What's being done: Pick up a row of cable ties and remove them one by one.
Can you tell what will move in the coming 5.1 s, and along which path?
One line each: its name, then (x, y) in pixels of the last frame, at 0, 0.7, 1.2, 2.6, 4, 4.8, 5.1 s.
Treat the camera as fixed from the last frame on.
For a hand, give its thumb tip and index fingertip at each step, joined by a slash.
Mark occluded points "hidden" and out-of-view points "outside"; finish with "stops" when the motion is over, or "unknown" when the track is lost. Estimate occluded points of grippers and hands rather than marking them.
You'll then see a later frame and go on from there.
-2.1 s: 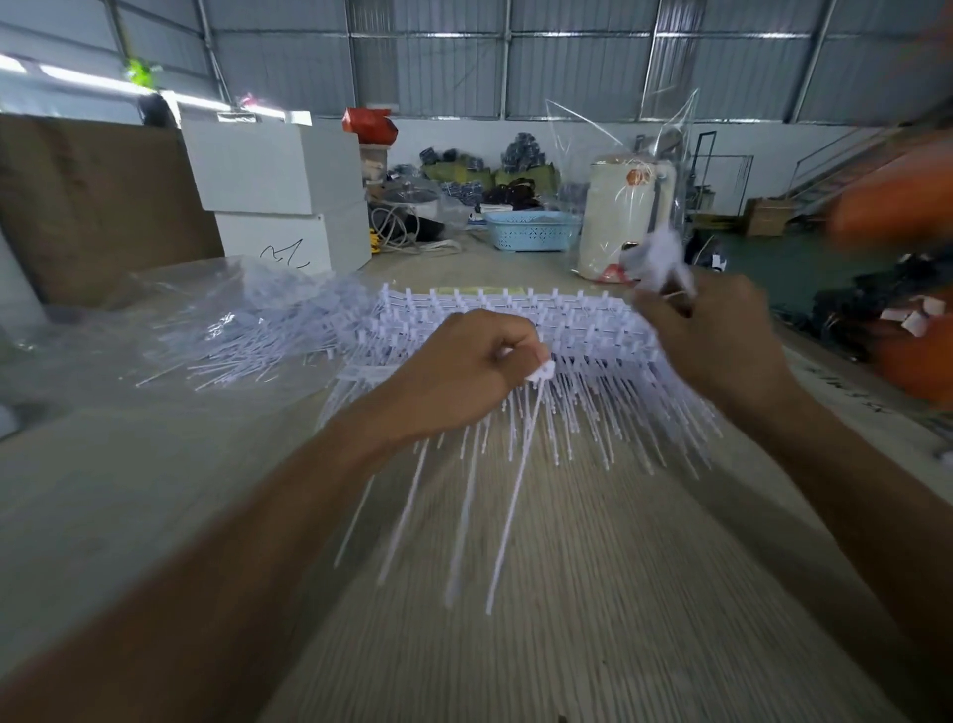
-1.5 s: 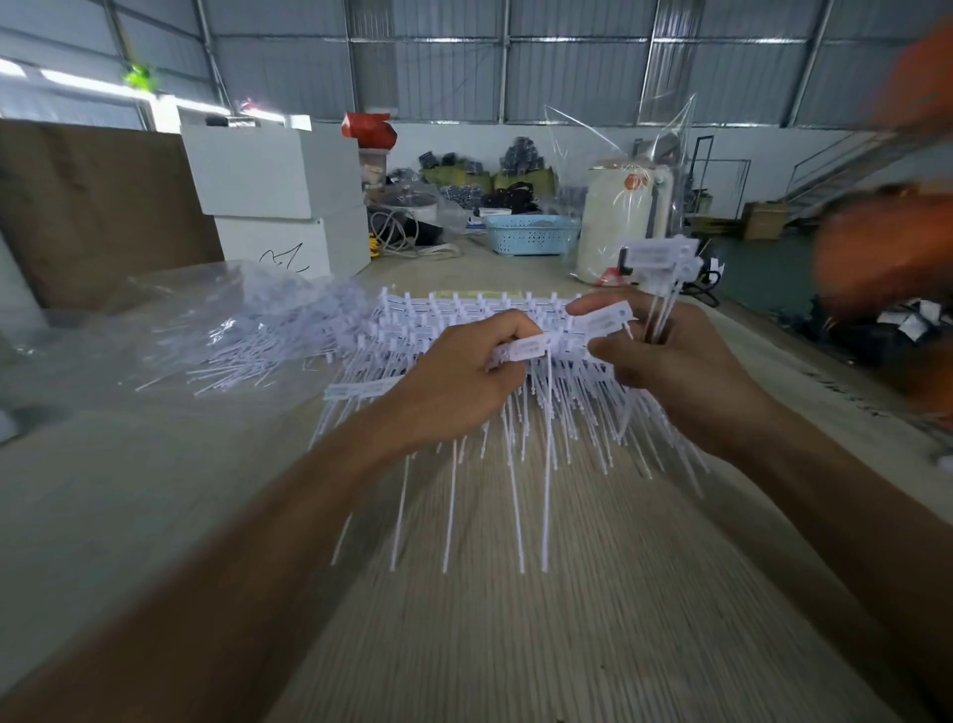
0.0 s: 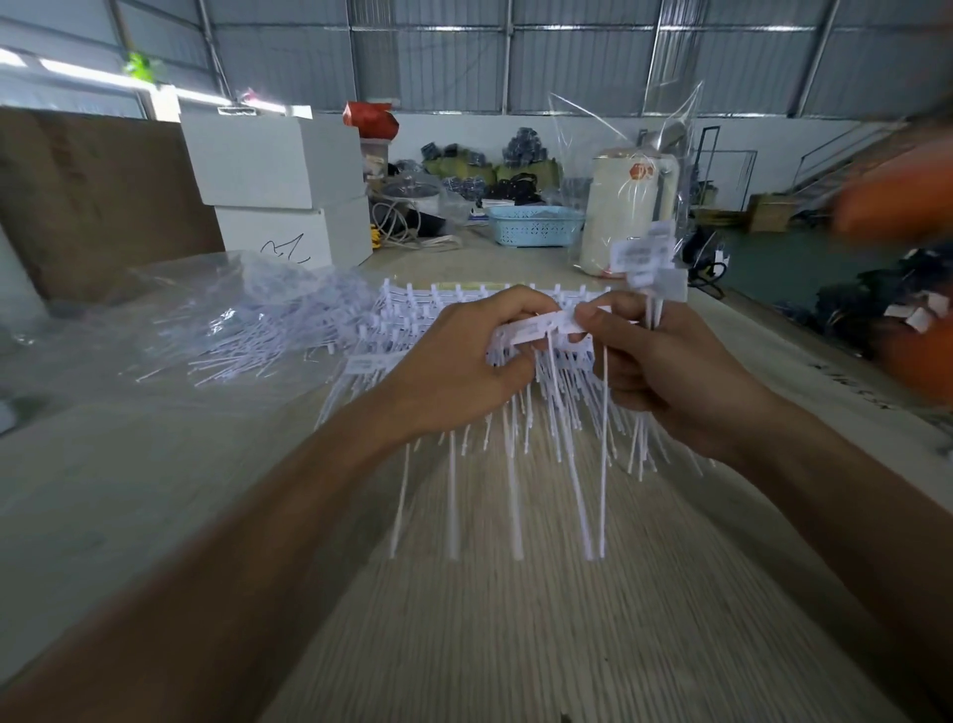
row of joined white cable ties: (506, 350) (519, 355) (463, 354) (514, 341) (527, 345) (529, 349) (525, 353)
bunch of loose white cable ties: (651, 291) (628, 309) (659, 298) (641, 303) (637, 301) (654, 297) (641, 303)
left hand: (538, 349)/(557, 318) (548, 333)/(547, 329) (520, 359)/(534, 323) (541, 345)/(558, 299) (537, 336)/(560, 302) (550, 349)/(574, 317) (561, 347)/(562, 317)
right hand: (581, 310)/(581, 343) (575, 325)/(581, 339) (596, 310)/(574, 352) (566, 328)/(574, 361) (600, 299)/(592, 342) (582, 304)/(605, 349) (568, 328)/(595, 364)

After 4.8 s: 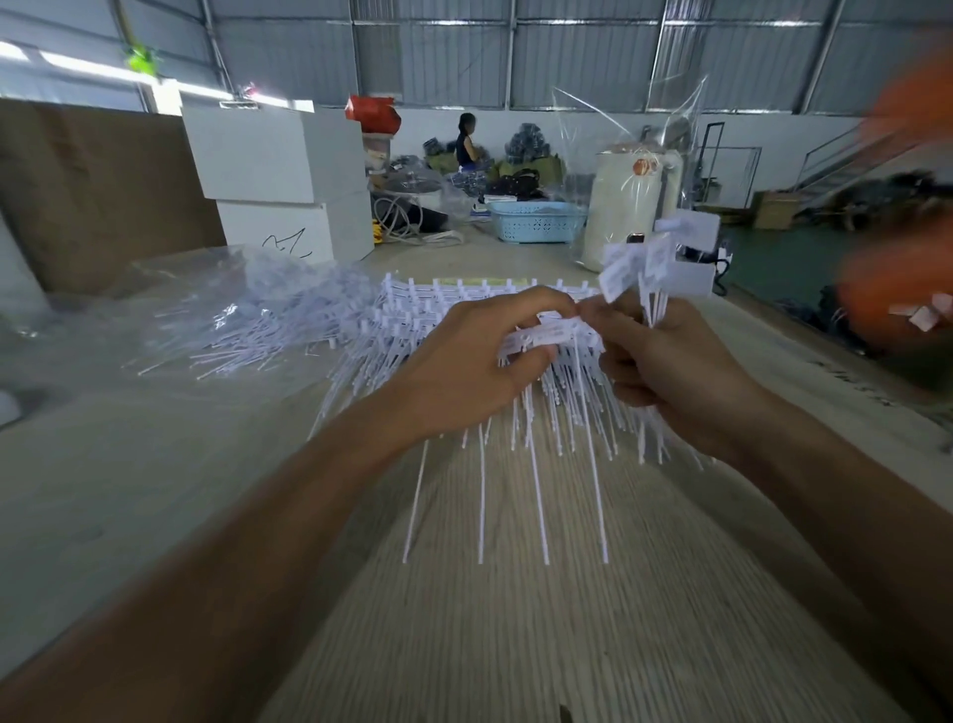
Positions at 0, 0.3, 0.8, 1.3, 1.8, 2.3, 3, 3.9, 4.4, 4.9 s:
bunch of loose white cable ties: (655, 291) (641, 297) (625, 305) (630, 304) (633, 305) (633, 298) (677, 290) (647, 301) (633, 297) (660, 289)
left hand: (550, 343)/(574, 311) (562, 341)/(562, 312) (525, 328)/(545, 309) (523, 324)/(546, 303) (528, 321)/(545, 313) (535, 337)/(547, 315) (545, 354)/(561, 320) (563, 351)/(566, 323) (557, 346)/(561, 309) (537, 344)/(554, 303)
right hand: (582, 298)/(605, 343) (568, 322)/(595, 359) (569, 324)/(573, 363) (572, 311)/(579, 360) (578, 315)/(594, 355) (588, 314)/(600, 366) (593, 339)/(571, 303) (597, 291)/(594, 367) (559, 333)/(578, 358) (590, 313)/(610, 336)

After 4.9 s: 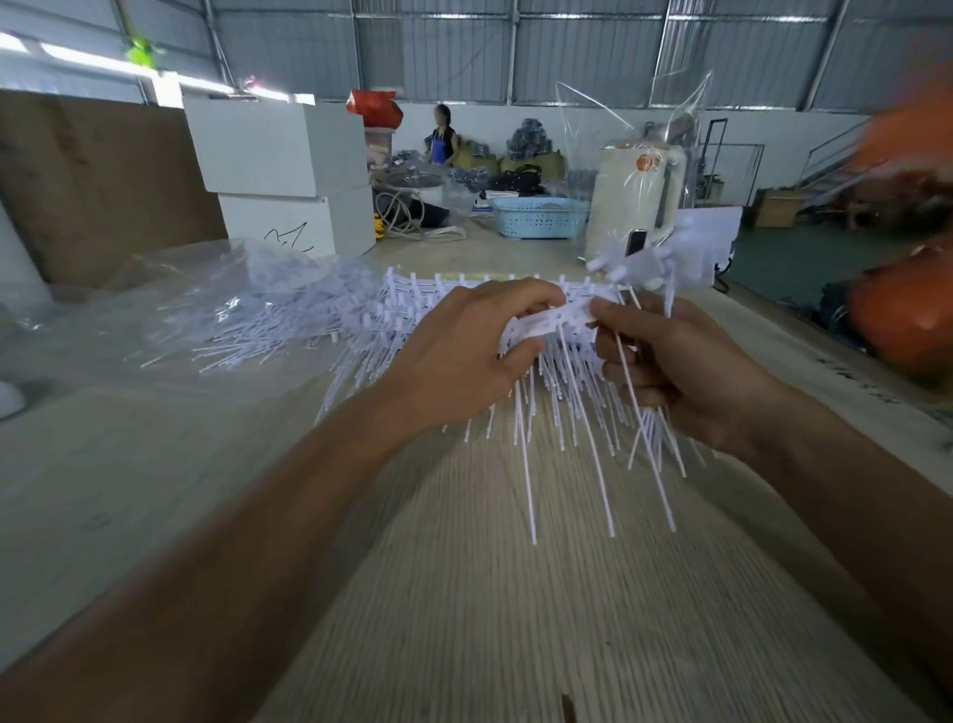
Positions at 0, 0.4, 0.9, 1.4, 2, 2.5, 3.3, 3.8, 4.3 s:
row of joined white cable ties: (548, 328) (540, 343) (534, 329) (518, 331) (522, 329) (536, 330) (558, 325) (527, 345) (534, 360)
bunch of loose white cable ties: (663, 283) (631, 299) (609, 323) (633, 301) (668, 286) (639, 295) (657, 293) (620, 317) (597, 335)
left hand: (539, 338)/(556, 296) (525, 321)/(540, 313) (531, 315)/(534, 335) (523, 344)/(527, 318) (529, 333)/(551, 307) (544, 335)/(553, 300) (531, 317)/(547, 314) (529, 333)/(540, 342) (525, 346)/(533, 357)
right hand: (593, 307)/(612, 330) (573, 316)/(587, 352) (596, 322)/(598, 349) (596, 309)/(583, 346) (619, 276)/(612, 331) (563, 326)/(596, 355) (586, 310)/(595, 336) (601, 323)/(586, 322) (612, 337)/(630, 361)

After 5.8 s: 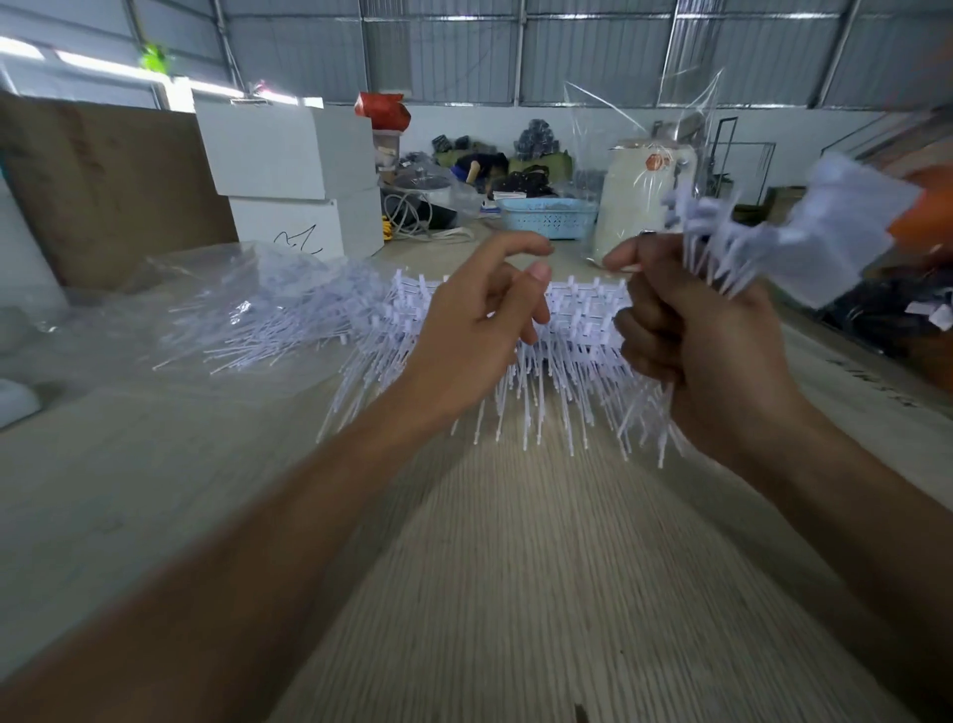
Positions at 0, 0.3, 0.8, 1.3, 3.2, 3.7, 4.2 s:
bunch of loose white cable ties: (744, 268) (599, 344) (719, 293) (678, 302) hidden hidden hidden
clear plastic bag of cable ties: (259, 312) (259, 312) (259, 312) (259, 312) (209, 300) (214, 285) (234, 299)
left hand: (539, 266)/(553, 252) (536, 270)/(552, 274) (638, 396)/(651, 407) (642, 349)/(662, 395) (184, 311)/(184, 345) unknown
right hand: (642, 251)/(615, 268) (539, 354)/(526, 389) (674, 245)/(620, 276) (636, 270)/(599, 307) (241, 212)/(292, 272) (259, 249)/(280, 267) (378, 360)/(364, 315)

